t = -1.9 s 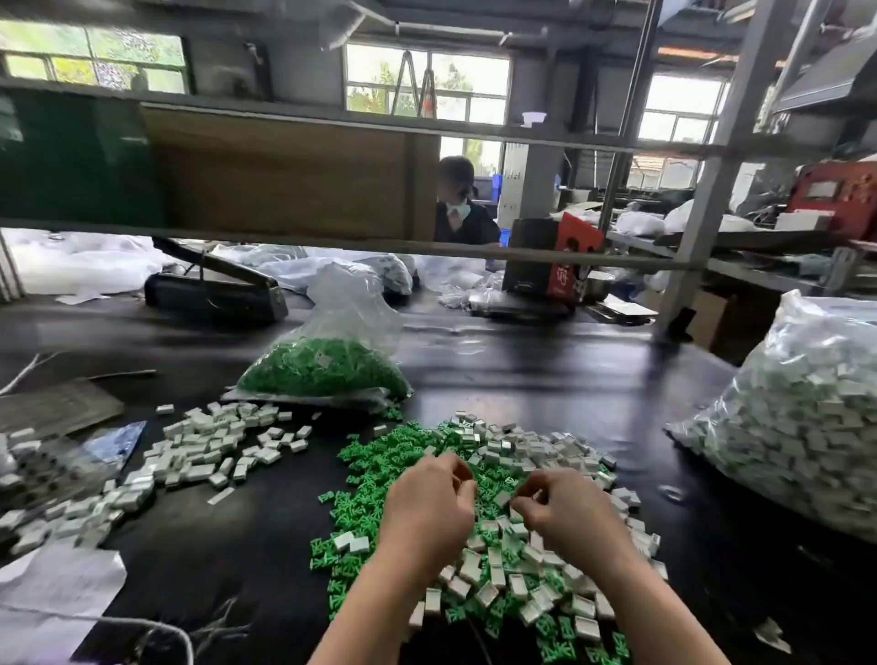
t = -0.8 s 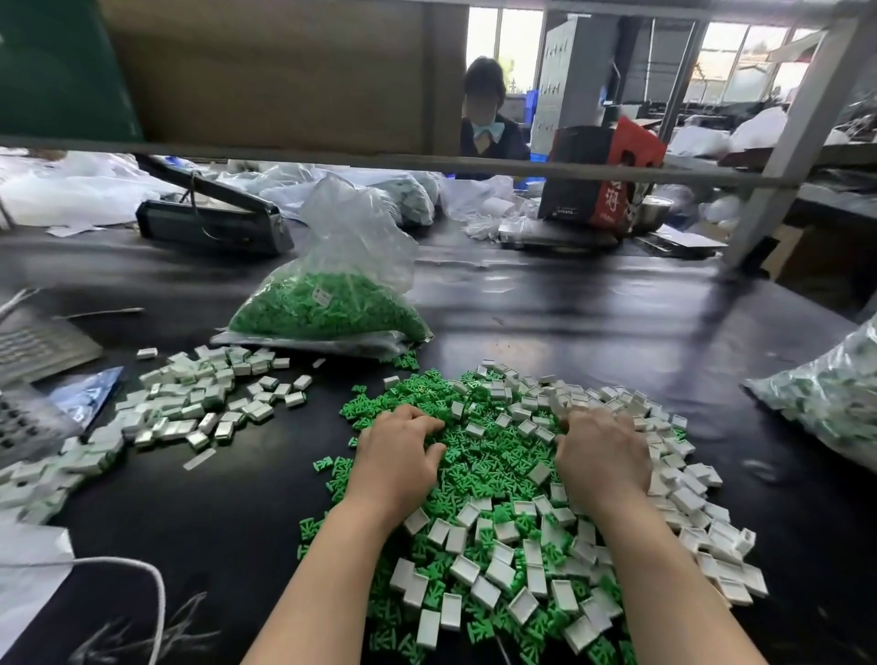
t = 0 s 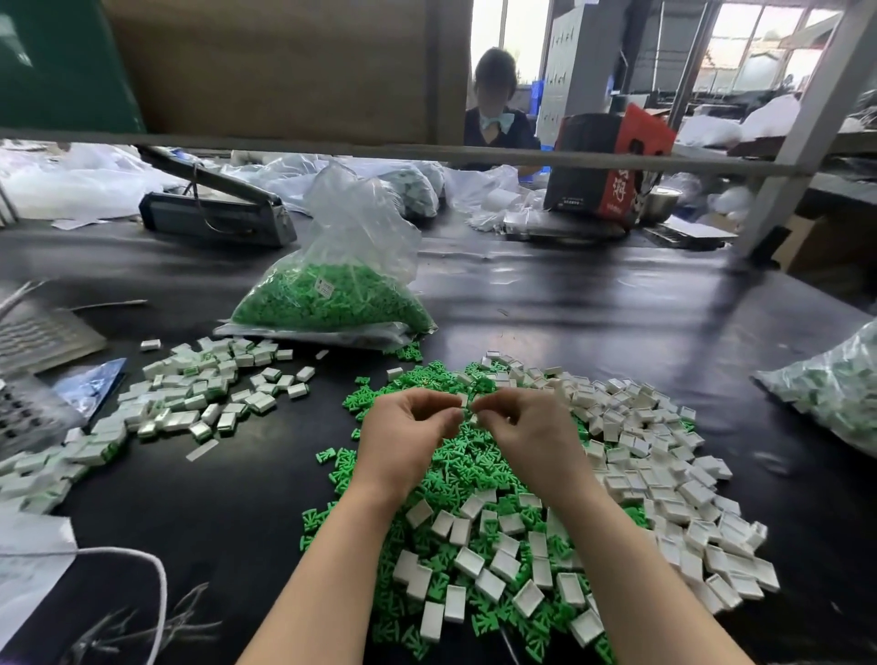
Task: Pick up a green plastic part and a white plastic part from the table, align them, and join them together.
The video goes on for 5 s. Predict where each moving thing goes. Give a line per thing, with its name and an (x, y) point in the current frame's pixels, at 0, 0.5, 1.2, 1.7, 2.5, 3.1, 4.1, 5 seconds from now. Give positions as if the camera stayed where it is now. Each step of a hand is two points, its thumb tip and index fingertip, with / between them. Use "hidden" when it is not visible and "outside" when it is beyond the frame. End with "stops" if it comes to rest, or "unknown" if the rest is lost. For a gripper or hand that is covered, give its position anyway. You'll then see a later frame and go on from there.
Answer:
small white plastic housing: hidden hidden hidden hidden (471, 435) (472, 397) stops
small green plastic clip: hidden hidden hidden (519, 401) (496, 404) (497, 387) (491, 389) (485, 397)
left hand: (459, 412)/(463, 402) (453, 413)/(459, 401) (473, 438)/(462, 399) (463, 427)/(484, 388) (477, 428)/(474, 416) (476, 399)/(476, 384) (484, 398)/(477, 393) (478, 401)/(472, 395)
right hand: (477, 410)/(468, 402) (460, 411)/(460, 410) (500, 410)/(499, 413) (525, 399)/(525, 397) (498, 405)/(493, 400) (499, 390)/(497, 384) (492, 388)/(495, 389) (484, 396)/(486, 413)

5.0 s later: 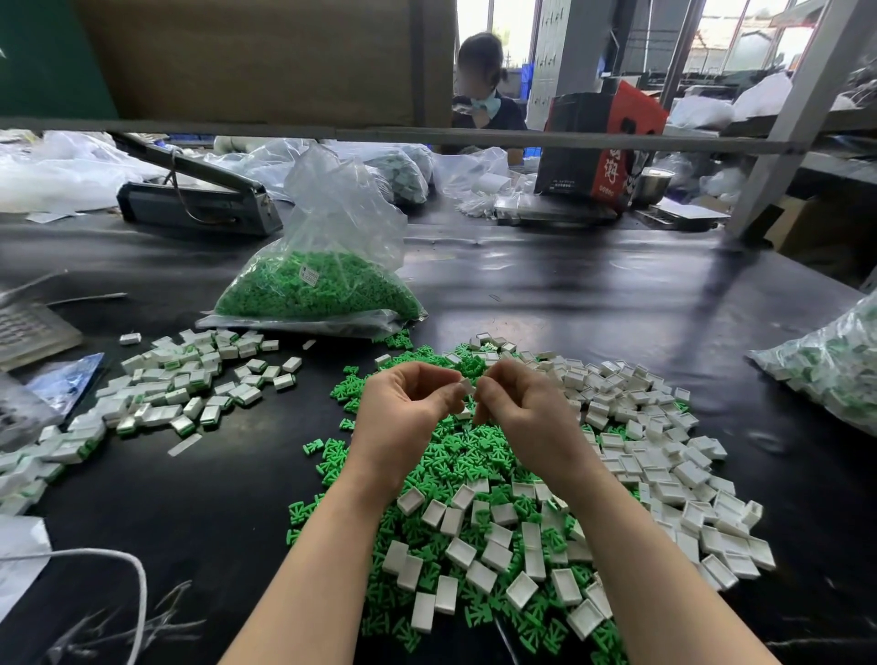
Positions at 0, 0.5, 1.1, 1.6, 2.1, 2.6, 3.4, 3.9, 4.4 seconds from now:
small white plastic housing: (465, 385) (464, 398) (466, 400) (463, 405) (462, 403) (461, 406) (464, 407) (465, 402) (455, 394)
small green plastic clip: (474, 383) (468, 399) (470, 403) (467, 406) (466, 404) hidden hidden (469, 402) hidden
left hand: (467, 386)/(461, 381) (459, 397)/(465, 407) (462, 405)/(475, 404) (461, 406)/(473, 411) (458, 403)/(468, 404) (459, 406)/(452, 429) (462, 408)/(454, 428) (462, 402)/(457, 422) (460, 390)/(456, 420)
right hand: (474, 381)/(476, 399) (470, 394)/(476, 418) (469, 404)/(476, 432) (463, 409)/(478, 434) (462, 407)/(473, 432) (464, 407)/(468, 436) (464, 414)/(480, 442) (468, 396)/(472, 433) (474, 388)/(477, 415)

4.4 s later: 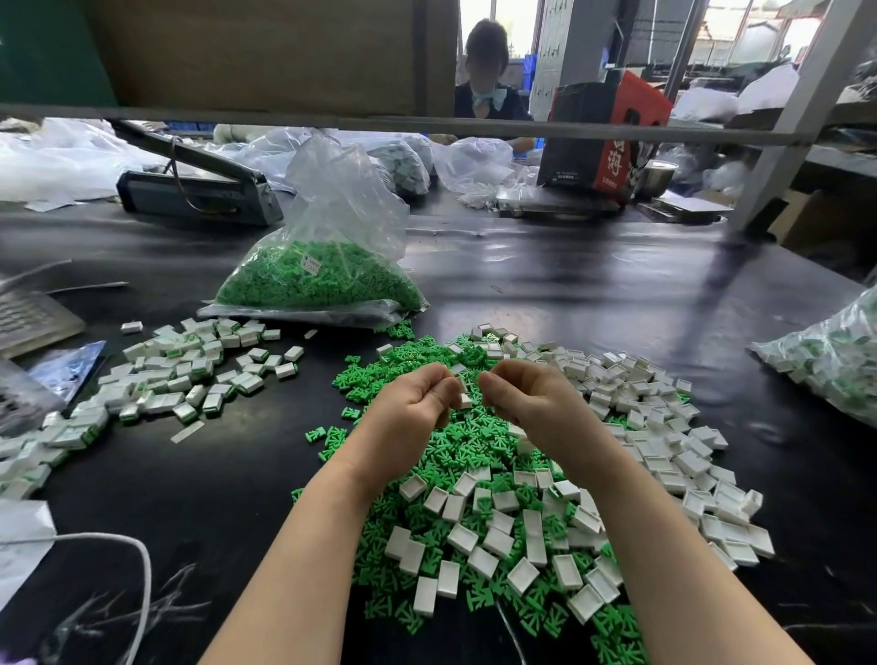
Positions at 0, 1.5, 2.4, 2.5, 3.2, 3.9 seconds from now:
small white plastic housing: (458, 383) (465, 400) (463, 401) (464, 401) (460, 386) (472, 376)
left hand: (463, 378)/(459, 408) (467, 405)/(456, 422) (463, 412)/(455, 429) (465, 414)/(454, 428) (460, 391)/(466, 386) (469, 374)/(477, 371)
right hand: (477, 377)/(480, 403) (467, 411)/(482, 434) (466, 419)/(485, 446) (466, 420)/(483, 447) (467, 380)/(465, 422) (485, 346)/(452, 399)

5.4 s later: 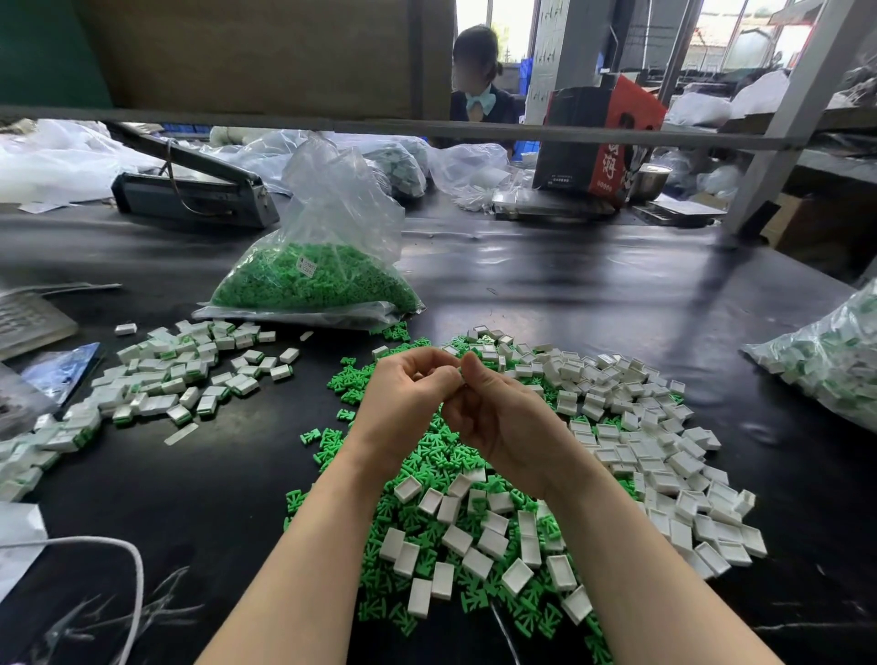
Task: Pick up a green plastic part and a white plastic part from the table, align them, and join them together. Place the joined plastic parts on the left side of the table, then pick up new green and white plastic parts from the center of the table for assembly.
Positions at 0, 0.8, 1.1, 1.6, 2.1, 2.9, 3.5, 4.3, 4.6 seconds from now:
small white plastic housing: hidden hidden hidden hidden (508, 376) (449, 372) (449, 368) (446, 358) (446, 354)
left hand: (455, 375)/(468, 381) (458, 376)/(464, 382) (462, 371)/(466, 377) (451, 366)/(455, 380) (252, 385)/(261, 368) (441, 376)/(449, 365) (445, 367)/(442, 358) (452, 367)/(450, 347) (444, 361)/(436, 350)
right hand: (462, 357)/(430, 386) (456, 367)/(423, 374) (457, 361)/(426, 367) (459, 351)/(420, 391) (518, 373)/(519, 380) (492, 414)/(497, 407) (466, 417)/(480, 403) (488, 366)/(486, 362) (479, 364)/(468, 346)

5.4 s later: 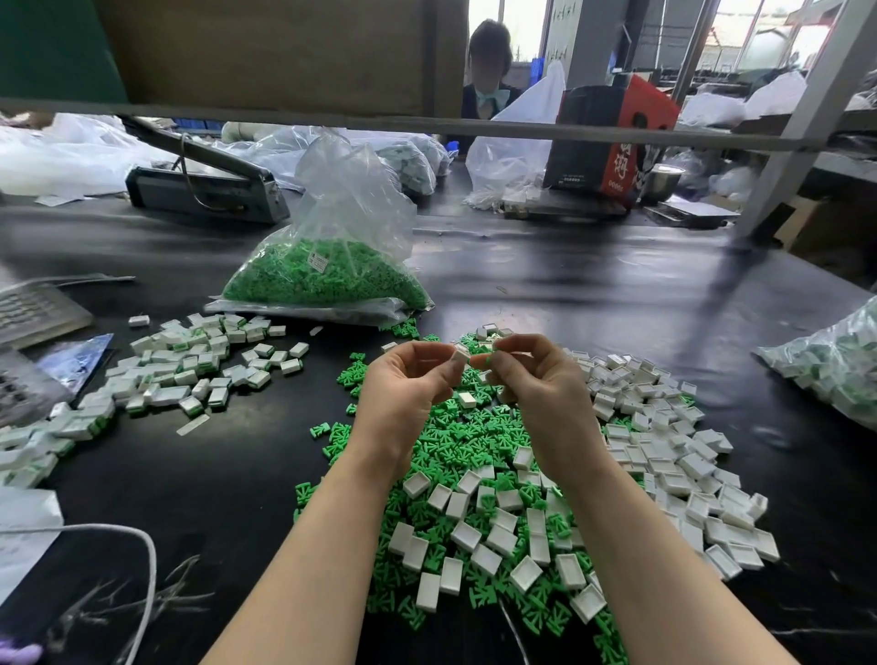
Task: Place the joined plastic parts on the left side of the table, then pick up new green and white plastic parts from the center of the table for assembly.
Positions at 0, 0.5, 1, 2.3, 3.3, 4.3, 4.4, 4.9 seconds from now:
small white plastic housing: (460, 354) (475, 361) (477, 361) (465, 368) stops
small green plastic clip: (481, 357) (487, 354) (489, 354) (474, 367) (476, 376) (484, 356) (483, 356) (476, 362)
left hand: (467, 359)/(458, 355) (481, 367)/(471, 365) (480, 367)/(470, 365) (466, 372)/(465, 365) (467, 385)/(471, 378) (467, 371)/(478, 361) (467, 371)/(477, 361) (462, 370)/(468, 361)
right hand: (492, 356)/(493, 348) (493, 347)/(493, 349) (498, 346)/(494, 349) (476, 367)/(479, 362) (476, 385)/(485, 407) (492, 355)/(475, 373) (492, 355)/(475, 374) (482, 363)/(469, 377)

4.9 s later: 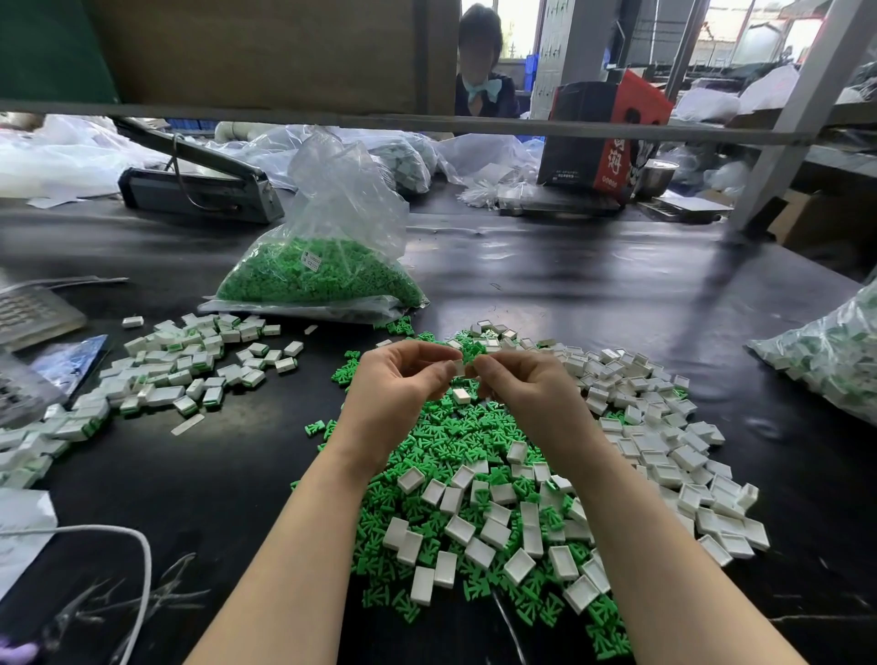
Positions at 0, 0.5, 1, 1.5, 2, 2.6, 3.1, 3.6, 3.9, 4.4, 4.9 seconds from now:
small white plastic housing: (459, 363) (465, 367) (458, 357) (458, 366) (459, 370) (461, 380) (462, 376) (464, 374) (465, 373) (470, 360) (475, 351)
small green plastic clip: (469, 358) (471, 356) (474, 355) (467, 367) (467, 372) (466, 376) (467, 372) (468, 370) (469, 368) hidden hidden
left hand: (455, 365)/(461, 357) (464, 369)/(464, 361) (459, 361)/(459, 355) (457, 365)/(461, 357) (453, 373)/(457, 373) (455, 378)/(467, 387) (457, 375)/(466, 385) (457, 374)/(467, 381) (457, 374)/(468, 381) (465, 362)/(473, 359) (468, 353)/(477, 349)
right hand: (475, 358)/(462, 373) (474, 361)/(476, 349) (487, 358)/(475, 345) (471, 370)/(471, 363) (471, 372)/(475, 398) (466, 383)/(480, 410) (466, 382)/(480, 410) (467, 382)/(481, 410) (466, 378)/(481, 406) (488, 339)/(450, 400) (491, 330)/(452, 362)

